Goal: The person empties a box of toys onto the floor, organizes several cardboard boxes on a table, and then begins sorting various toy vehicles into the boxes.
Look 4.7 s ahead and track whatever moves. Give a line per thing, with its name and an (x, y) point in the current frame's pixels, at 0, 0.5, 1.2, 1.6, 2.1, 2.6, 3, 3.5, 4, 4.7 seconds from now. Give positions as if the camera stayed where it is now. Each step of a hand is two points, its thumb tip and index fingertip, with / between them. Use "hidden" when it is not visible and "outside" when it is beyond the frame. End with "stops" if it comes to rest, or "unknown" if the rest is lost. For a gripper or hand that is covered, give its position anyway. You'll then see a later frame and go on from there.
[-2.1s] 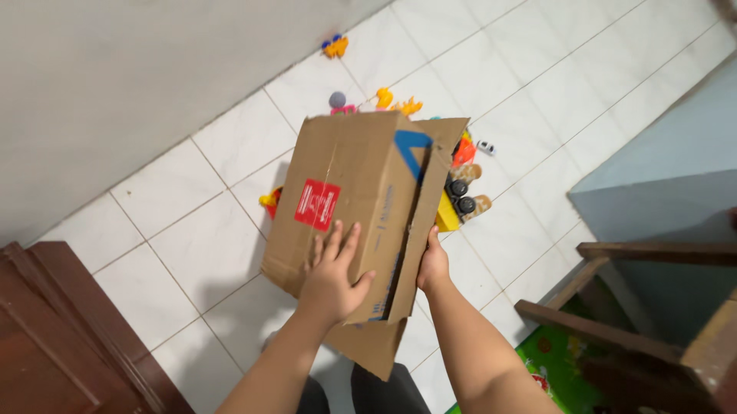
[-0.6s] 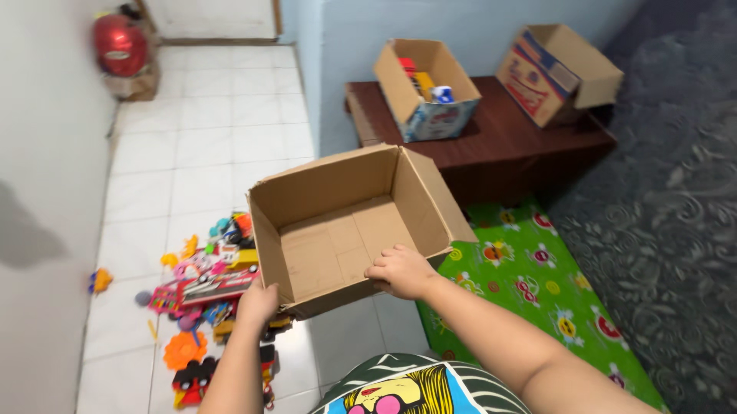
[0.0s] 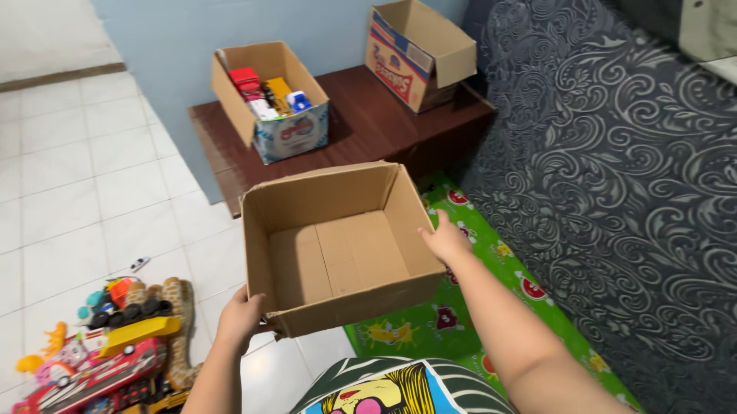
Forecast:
brown cardboard box with red sticker: (340, 247) (418, 182) (433, 97) (410, 55) (400, 54) (405, 35) stops
blue and white printed cardboard box: (272, 101) (272, 101) (272, 101) (272, 101) (272, 101) (272, 101) (272, 101) (303, 100) (306, 114) (301, 173)
left hand: (261, 296)/(265, 285) (337, 189)/(338, 177) (400, 97)/(373, 84) (398, 94)/(369, 84) (374, 93)/(357, 85) (370, 74)/(356, 66) (369, 73)/(350, 70) (323, 85)/(311, 82) (310, 121)/(284, 121) (295, 179)/(279, 197)
right hand: (421, 232)/(441, 212) (487, 195)/(487, 199) (467, 137)/(461, 141) (430, 97)/(426, 111) (404, 103)/(401, 112) (410, 72)/(412, 88) (401, 73)/(403, 76) (375, 67)/(376, 71) (350, 92)/(352, 80) (333, 95)/(334, 83)

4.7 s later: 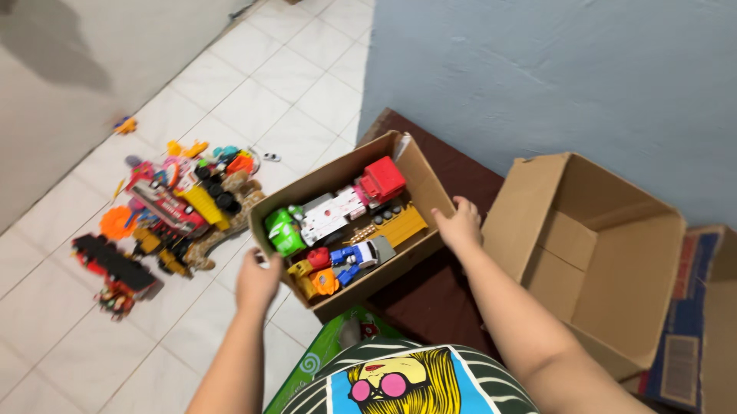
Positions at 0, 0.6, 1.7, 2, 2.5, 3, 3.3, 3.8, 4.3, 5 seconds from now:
blue and white printed cardboard box: (351, 224) (321, 251) (248, 283) (136, 313) (61, 302) (59, 266) (61, 251) (50, 260) (71, 253) (88, 243)
left hand: (278, 255)/(258, 250) (248, 286)/(230, 284) (157, 384)/(142, 365) outside/(32, 410) outside outside/(4, 323) (34, 291)/(34, 287) (39, 256)/(15, 284) (61, 257)/(31, 276) (80, 252)/(55, 261)
right hand: (435, 211)/(457, 197) (404, 257)/(426, 239) (320, 242)/(325, 230) (215, 259)/(221, 249) (120, 239)/(128, 239) (93, 230)/(108, 223) (83, 233)/(102, 221) (86, 265)/(92, 267) (119, 259)/(114, 267) (115, 233)/(127, 241)

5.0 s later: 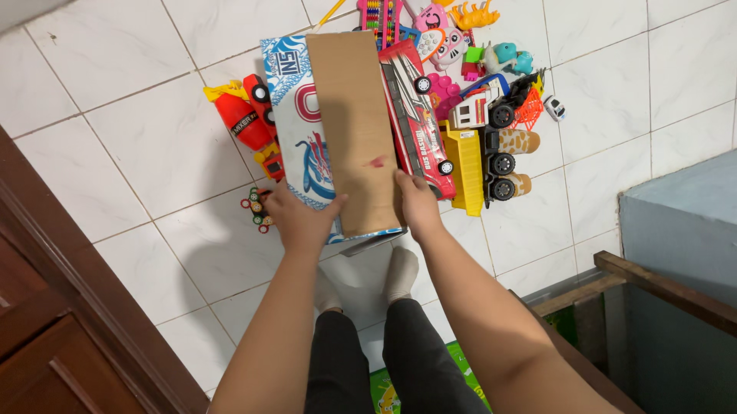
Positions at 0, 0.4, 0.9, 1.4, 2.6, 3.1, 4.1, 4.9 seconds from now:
blue and white printed cardboard box: (334, 140) (348, 138) (350, 138) (333, 132) (591, 298) outside outside outside
left hand: (344, 200)/(286, 179) (377, 225)/(331, 182) (430, 237)/(406, 188) (424, 246)/(395, 196) outside unknown
right hand: (401, 174)/(397, 181) (422, 161)/(405, 173) (434, 170)/(398, 173) (431, 164)/(395, 172) outside outside outside outside

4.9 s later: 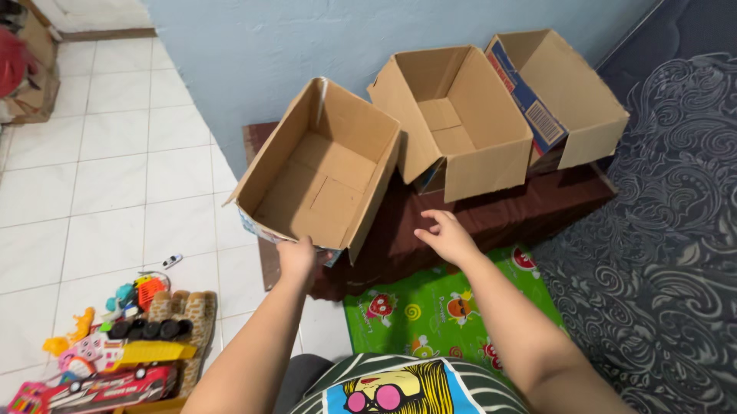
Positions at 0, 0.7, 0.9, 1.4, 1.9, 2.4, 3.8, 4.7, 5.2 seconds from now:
brown cardboard box with red sticker: (455, 121) (463, 113) (475, 111) (468, 124) (443, 119) (431, 128) (417, 141) (404, 144) (396, 122)
blue and white printed cardboard box: (320, 170) (330, 165) (334, 167) (336, 154) (313, 133) (307, 135) stops
cardboard box with navy and red print: (557, 98) (557, 98) (557, 98) (557, 98) (557, 98) (557, 98) (563, 64) (556, 58) (521, 44)
left hand: (307, 238)/(307, 236) (374, 214)/(364, 180) (369, 208)/(371, 206) (390, 185)/(391, 186) (380, 150)/(382, 141) (403, 134)/(384, 123) (435, 108)/(419, 98) (418, 99)/(402, 95) (331, 181)/(311, 179)
right hand: (418, 233)/(424, 215) (460, 152)/(465, 137) (465, 150)/(471, 133) (475, 159)/(468, 139) (488, 138)/(492, 131) (491, 117)/(490, 106) (513, 73)/(514, 77) (491, 77)/(504, 61) (388, 118)/(385, 99)

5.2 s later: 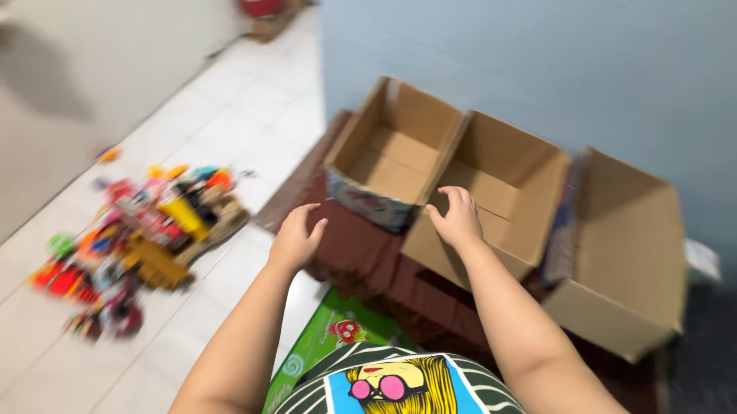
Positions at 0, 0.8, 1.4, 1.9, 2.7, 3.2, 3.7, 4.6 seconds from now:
red toy bus: (147, 219) (147, 219) (147, 219) (147, 219) (147, 219) (147, 219) (157, 218) (87, 160)
left hand: (324, 221)/(315, 206) (9, 400)/outside (23, 294)/(17, 286) (45, 239)/(42, 236) (64, 209)/(68, 207) (110, 224)/(113, 224) (144, 232)/(146, 233) (101, 208)/(104, 210)
right hand: (430, 209)/(443, 191) (165, 263)/(172, 240) (138, 211)/(145, 193) (144, 183)/(155, 170) (137, 184)/(153, 175) (155, 221)/(165, 213) (176, 246)/(180, 226) (118, 187)/(124, 161)

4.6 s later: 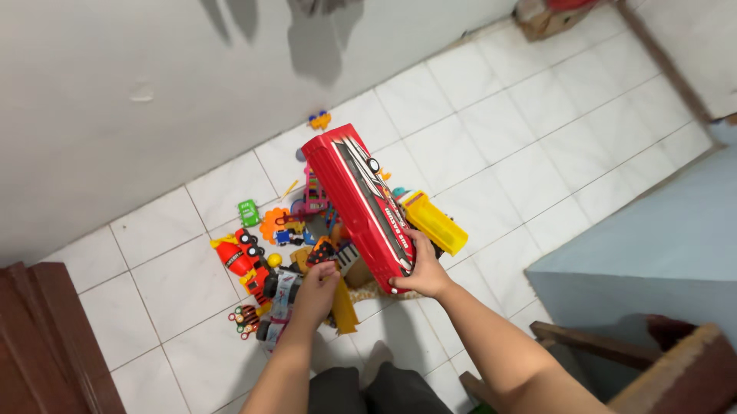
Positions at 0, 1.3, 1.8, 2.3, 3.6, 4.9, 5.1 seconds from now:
red toy bus: (363, 207) outside outside outside outside outside outside
toy truck with orange cage and yellow cab: hidden (392, 269) (326, 274) (378, 247) (428, 365) (543, 397) (560, 393)
left hand: (336, 276)/(332, 267) (405, 297)/(399, 290) (319, 256)/(317, 251) (351, 239)/(355, 246) (521, 390)/(526, 402) (589, 411)/outside outside
right hand: (391, 281)/(407, 228) outside outside outside outside outside outside

